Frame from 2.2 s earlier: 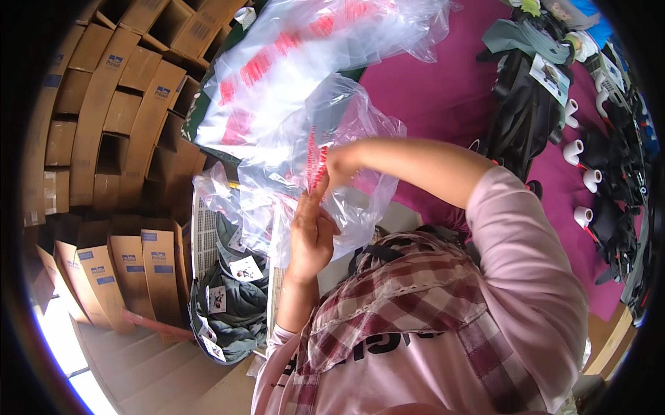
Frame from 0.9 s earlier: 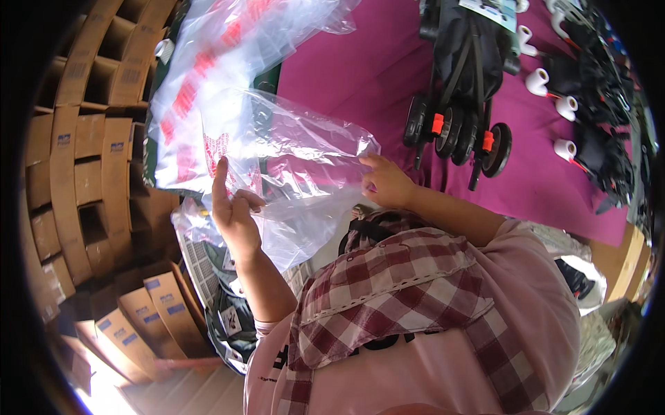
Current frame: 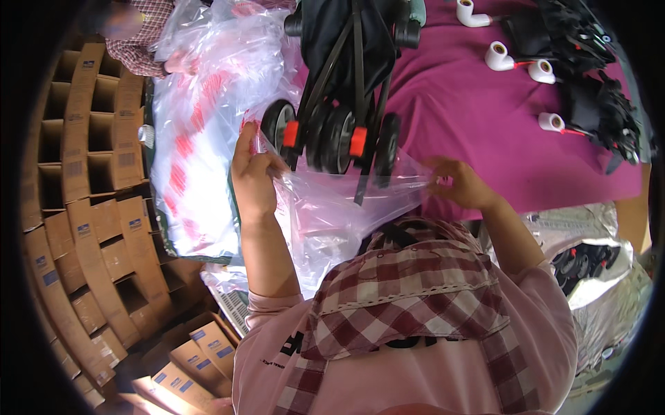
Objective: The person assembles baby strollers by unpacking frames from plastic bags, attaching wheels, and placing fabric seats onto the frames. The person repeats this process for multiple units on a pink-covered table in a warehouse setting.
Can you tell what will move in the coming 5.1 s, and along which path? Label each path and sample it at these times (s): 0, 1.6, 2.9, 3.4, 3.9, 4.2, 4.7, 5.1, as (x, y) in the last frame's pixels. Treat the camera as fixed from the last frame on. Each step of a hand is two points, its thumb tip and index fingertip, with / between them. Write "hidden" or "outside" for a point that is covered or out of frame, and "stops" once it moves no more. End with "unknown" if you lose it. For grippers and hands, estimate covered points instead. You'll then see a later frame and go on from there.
clear plastic bag with red print: (332, 207) (295, 60) stops
black stroller frame with white handles: (597, 114) (597, 114) (609, 118) (601, 147) (549, 196) (548, 175) (562, 166) (541, 154)
left hand: (264, 156)/(253, 126) (216, 225)/(204, 206) (426, 78)/(432, 58) (334, 126)/(343, 108) (340, 130)/(354, 116) (416, 126)/(433, 111) (538, 183)/(543, 169) (509, 164)/(521, 156)
right hand: (431, 191)/(431, 185) (471, 45)/(467, 46) (531, 101)/(528, 107) (553, 182)/(550, 181) (449, 201)/(460, 210) (492, 209)/(504, 218) (471, 220)/(479, 222) (444, 217)/(450, 216)

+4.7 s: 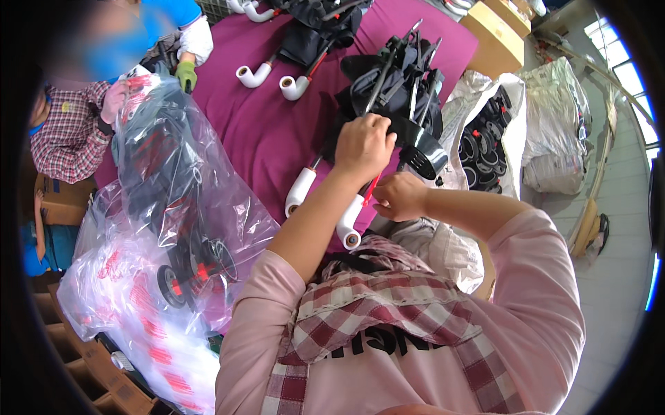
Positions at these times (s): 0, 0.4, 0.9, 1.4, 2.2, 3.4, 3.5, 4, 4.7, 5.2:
clear plastic bag with red print: (182, 192) (182, 192) (182, 192) (182, 192) (175, 203) (174, 247) stops
folded black stroller with wheels and canopy: (166, 187) (166, 187) (166, 187) (166, 187) (164, 192) (158, 238) stops
black stroller frame with white handles: (390, 109) (371, 118) (388, 120) (379, 113) (353, 112) (307, 131) (299, 131) (244, 178) (249, 163) (249, 163)
left hand: (390, 137)/(383, 125) (361, 149)/(363, 135) (329, 168)/(318, 151) (318, 250)/(311, 238) (265, 231)/(242, 236) (291, 252)/(284, 243) (290, 254)/(283, 245) (286, 272)/(281, 263) (299, 318)/(292, 314) (344, 371)/(339, 369)
right hand: (379, 209)/(385, 204) (363, 228)/(367, 222) (376, 190)/(379, 186) (438, 91)/(444, 87) (433, 103)/(438, 102) (365, 184)/(360, 205) (358, 183)/(354, 205) (300, 200)/(298, 226) (242, 290)/(237, 288) (346, 363)/(341, 365)

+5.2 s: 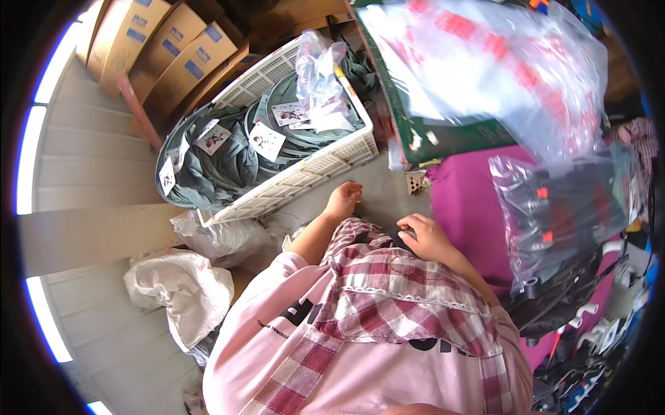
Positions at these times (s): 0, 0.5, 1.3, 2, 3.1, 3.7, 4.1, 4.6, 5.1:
gray-green fabric canopy with tag: (301, 116) (301, 116) (304, 120) (286, 98) (538, 163) (575, 175) (530, 178) (526, 179) (514, 186)
left hand: (359, 192)/(361, 187) (290, 162)/(291, 159) (290, 121)/(276, 123) (293, 116)/(295, 119) (459, 256)/(473, 249) (572, 171)/(578, 159) (455, 213)/(475, 208) (426, 174)/(434, 169) (440, 184)/(443, 176)
right hand: (402, 233)/(402, 225) (318, 194)/(320, 188) (324, 201)/(330, 199) (337, 203)/(342, 201) (538, 292)/(543, 271) (498, 287)/(491, 263) (528, 304)/(531, 297) (507, 232)/(524, 232) (502, 249)/(505, 251)

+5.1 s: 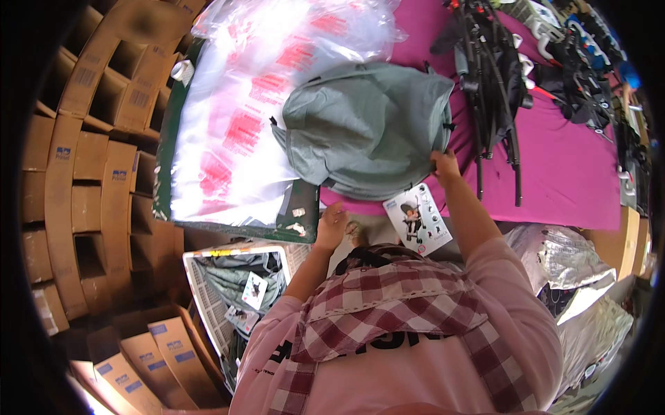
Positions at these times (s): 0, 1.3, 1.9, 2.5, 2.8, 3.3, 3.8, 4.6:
gray-green fabric canopy with tag: (369, 130) (520, 73) (504, 42) (492, 31) (492, 36) (489, 7) stops
left hand: (346, 214)/(340, 206) (463, 56)/(425, 32) (474, 43)/(464, 32) (469, 21)/(453, 10) (470, 17)/(459, 9) (406, 158)/(402, 153) (489, 166)/(493, 167) (560, 245)/(567, 241)
right hand: (430, 155)/(435, 149) (543, 101)/(557, 94) (522, 70)/(527, 54) (518, 28)/(518, 21) (521, 42)/(525, 39) (508, 181)/(498, 192) (505, 227)/(497, 234) (549, 232)/(548, 223)

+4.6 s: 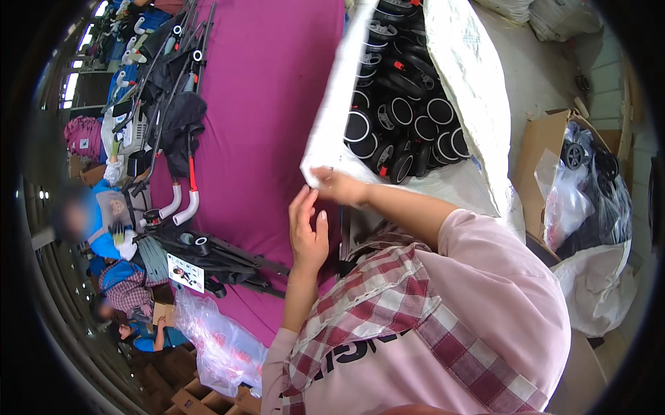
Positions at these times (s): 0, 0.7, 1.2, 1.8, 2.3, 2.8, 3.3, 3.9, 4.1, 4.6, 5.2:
black stroller wheel set: hidden (464, 137) (446, 125) (417, 104) (361, 118) (281, 319) (269, 286) (264, 284) stops
clear plastic bag with red print: hidden hidden hidden hidden hidden hidden hidden (218, 343) (218, 343) (238, 347) (234, 349)
white woven sack of wheels: (410, 109) (403, 94) stops
left hand: (322, 214)/(317, 192) (345, 193)/(340, 177) (343, 216)/(337, 204) (341, 236)/(335, 225) (331, 258)/(315, 246) (298, 320)/(287, 319) (300, 291)/(291, 294) (289, 294)/(275, 294) (284, 300)/(269, 297) (275, 341)/(266, 347) (261, 361)/(262, 361)
right hand: (329, 174)/(322, 161) (469, 123)/(475, 118) (453, 137)/(447, 125) (422, 113)/(427, 97) (373, 120)/(377, 109) (285, 273)/(293, 277) (298, 275)/(290, 263) (296, 275)/(288, 259) (290, 270)/(284, 254) (295, 314)/(286, 304) (296, 318)/(292, 313)

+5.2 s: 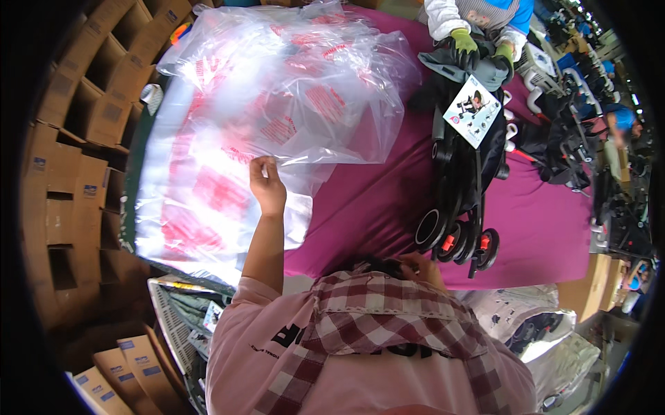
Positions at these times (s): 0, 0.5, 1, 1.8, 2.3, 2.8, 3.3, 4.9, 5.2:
clear plastic bag with red print: (301, 109) (278, 185) (316, 186) (342, 252) (317, 293) (328, 276) (316, 289) hidden (181, 344)
left hand: (275, 160)/(274, 163) (209, 258)/(198, 252) (343, 221)/(341, 201) (359, 258)/(312, 237) (322, 306)/(325, 288) (329, 319)/(336, 311) (321, 331)/(334, 332) outside (236, 358)/(222, 343)
right hand: (401, 267)/(401, 256) (394, 264)/(390, 253) (422, 269)/(419, 259) (372, 301)/(356, 295) (359, 314)/(349, 290) (357, 263)/(344, 257) (344, 251)/(326, 238) unknown

